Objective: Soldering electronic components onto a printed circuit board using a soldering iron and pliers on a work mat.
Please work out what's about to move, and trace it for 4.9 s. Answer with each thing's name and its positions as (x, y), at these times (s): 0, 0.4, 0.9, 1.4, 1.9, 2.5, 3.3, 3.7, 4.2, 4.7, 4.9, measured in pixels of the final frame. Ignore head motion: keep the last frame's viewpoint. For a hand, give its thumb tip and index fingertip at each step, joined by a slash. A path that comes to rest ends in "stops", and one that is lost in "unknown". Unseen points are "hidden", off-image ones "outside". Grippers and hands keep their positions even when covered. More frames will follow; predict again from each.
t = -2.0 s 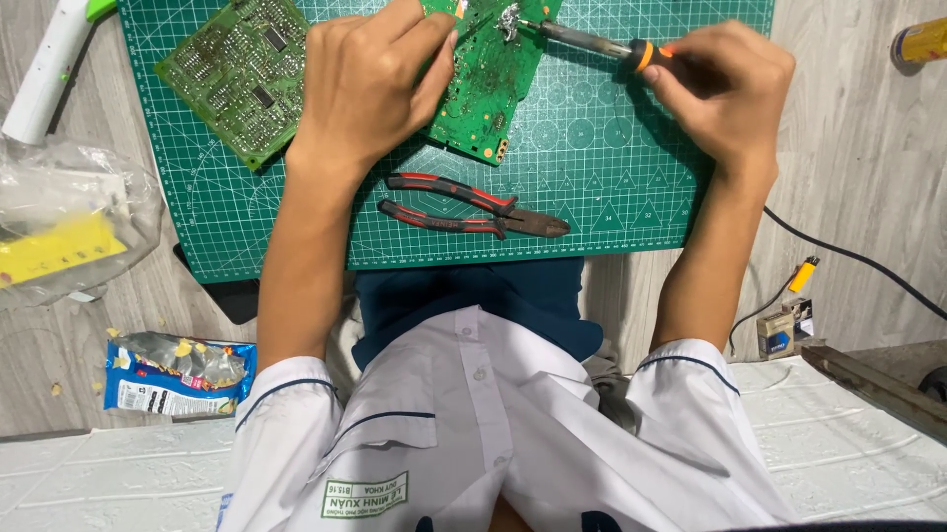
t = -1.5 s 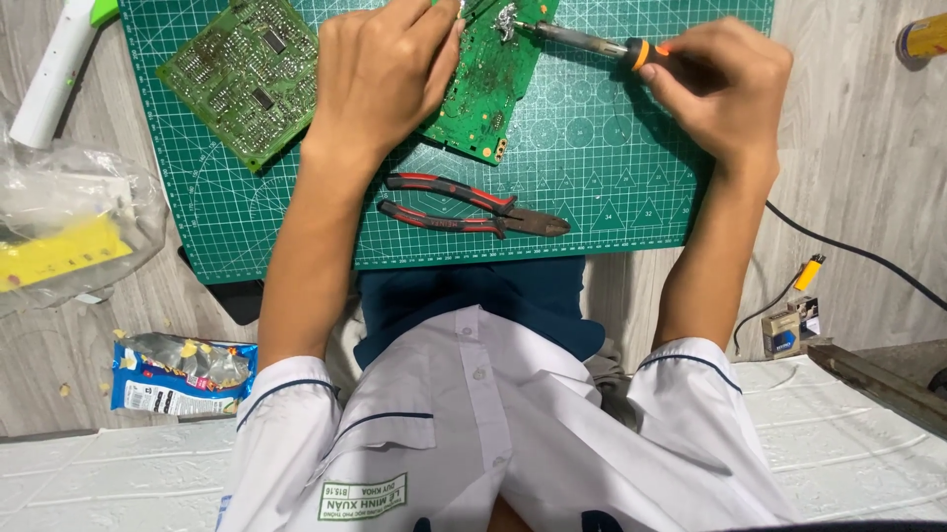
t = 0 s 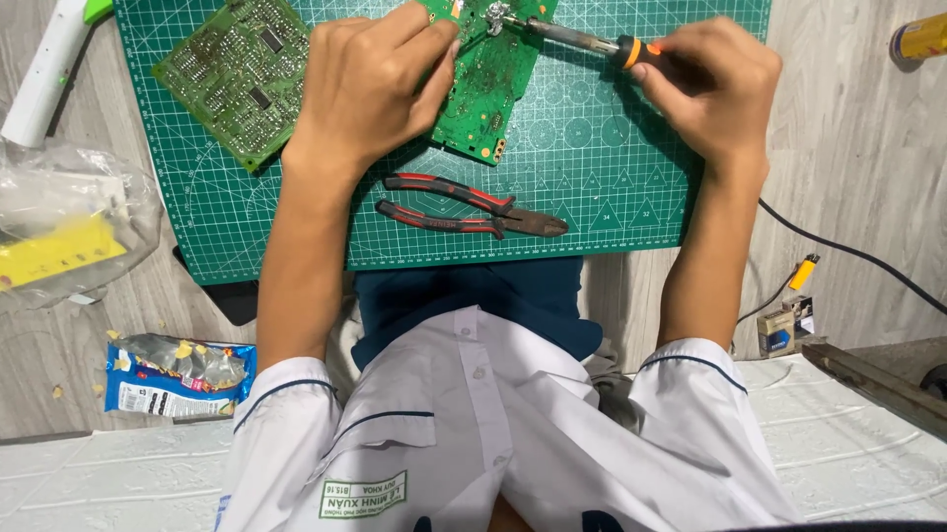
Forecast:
dark metal tweezers: (463, 43) (464, 40) (459, 38) (459, 20) (459, 24) stops
left hand: (448, 39)/(442, 38) (449, 34)/(443, 33) (439, 25)/(443, 15) (440, 20)/(441, 6) stops

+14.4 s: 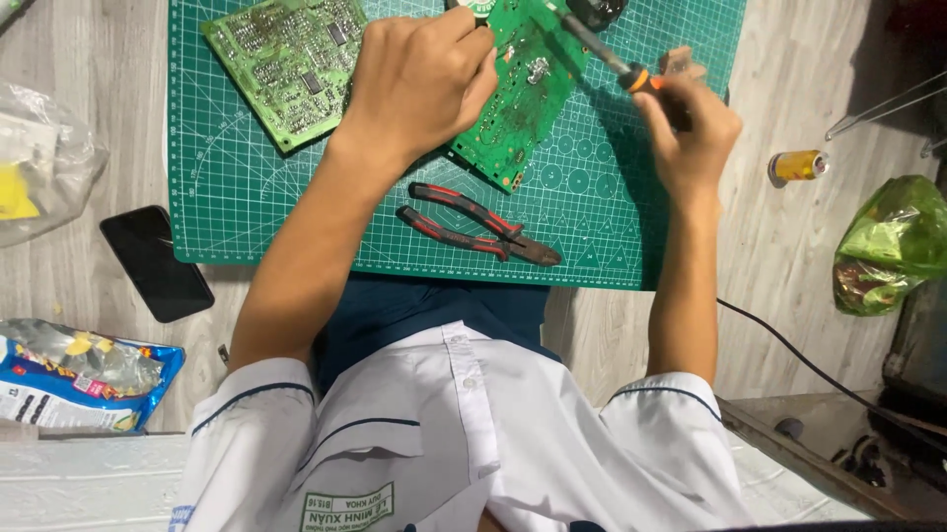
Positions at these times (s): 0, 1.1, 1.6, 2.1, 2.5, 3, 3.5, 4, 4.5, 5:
soldering iron with black and orange handle: (633, 78) (609, 112) (607, 110) (603, 113) (600, 115) (591, 118) stops
left hand: (487, 43)/(465, 60) (479, 54)/(483, 47) (486, 62)/(493, 56) (492, 60)/(499, 51) (496, 65)/(496, 59) (490, 56)/(494, 51) (479, 53)/(489, 44) (484, 54)/(486, 49) (476, 44)/(483, 35) (473, 40)/(480, 31)
right hand: (637, 97)/(657, 84) (617, 124)/(634, 110) (615, 124)/(631, 110) (611, 125)/(627, 112) (607, 127)/(623, 112) (600, 131)/(618, 115) stops

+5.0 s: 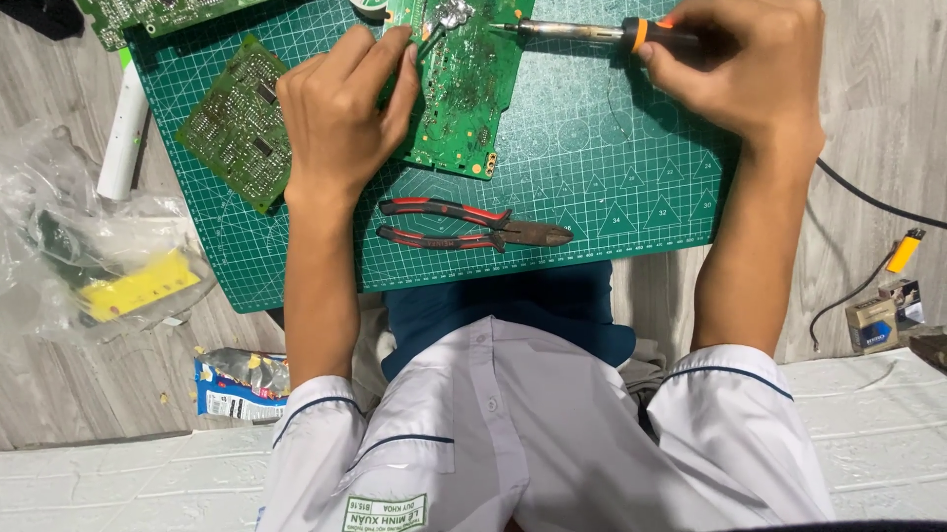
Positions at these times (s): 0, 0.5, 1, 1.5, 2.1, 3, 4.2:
dark metal tweezers: (423, 46) (455, 80) (456, 82) (452, 82) (445, 79) (427, 59) (418, 57)
left hand: (406, 44)/(407, 32) (435, 79)/(440, 71) (439, 84)/(438, 81) (435, 82)/(437, 73) (429, 77)/(429, 73) (410, 59)/(413, 36) (403, 62)/(401, 56)

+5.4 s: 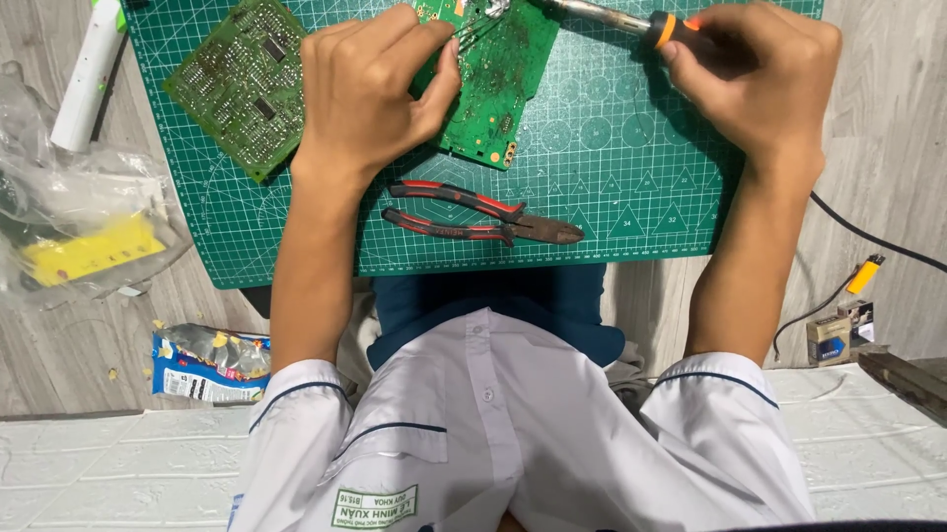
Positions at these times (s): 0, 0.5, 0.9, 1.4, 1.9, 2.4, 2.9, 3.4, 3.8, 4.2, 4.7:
dark metal tweezers: (462, 34) (462, 33) (462, 31) (462, 31) (463, 31) (463, 32) (455, 42) (439, 51) (417, 68) (407, 44) (410, 40)
left hand: (443, 32)/(444, 35) (442, 32)/(444, 35) (442, 30)/(443, 34) (442, 29)/(441, 36) (444, 29)/(443, 36) (443, 31)/(441, 36) (440, 37)/(438, 37) (423, 57)/(422, 53) (384, 42)/(372, 61) (395, 34)/(379, 46) (398, 30)/(382, 39)

